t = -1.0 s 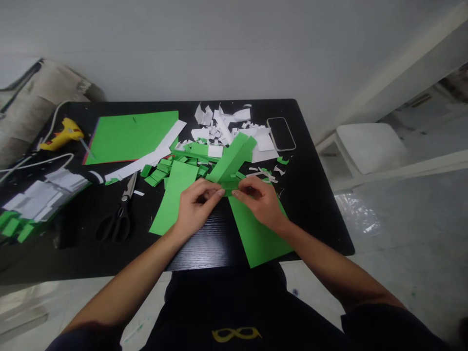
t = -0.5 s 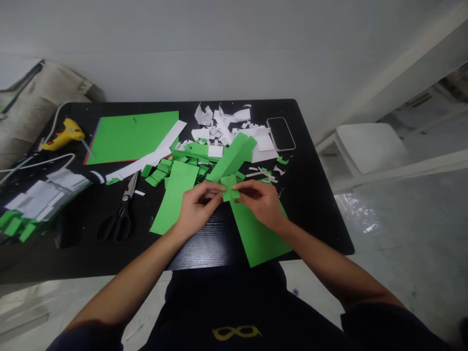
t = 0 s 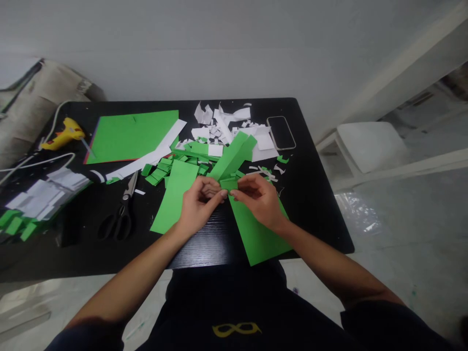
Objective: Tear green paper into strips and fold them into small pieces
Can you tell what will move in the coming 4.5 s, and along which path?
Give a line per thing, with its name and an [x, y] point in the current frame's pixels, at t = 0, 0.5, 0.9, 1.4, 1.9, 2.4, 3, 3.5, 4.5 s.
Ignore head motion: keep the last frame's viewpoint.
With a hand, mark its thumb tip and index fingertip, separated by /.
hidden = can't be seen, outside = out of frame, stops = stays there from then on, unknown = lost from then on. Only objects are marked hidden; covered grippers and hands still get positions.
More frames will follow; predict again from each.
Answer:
small folded green paper piece: [229, 185] [229, 190] [229, 189] [229, 193] stops
left hand: [227, 193]/[217, 188] [228, 191]/[227, 185] [227, 189]/[222, 188] [228, 191]/[224, 187] [229, 192]/[224, 189] stops
right hand: [229, 194]/[237, 185] [231, 194]/[228, 185] [230, 191]/[232, 185] [230, 192]/[230, 185] [230, 192]/[230, 189] [230, 191]/[229, 187] [230, 192]/[230, 192] stops

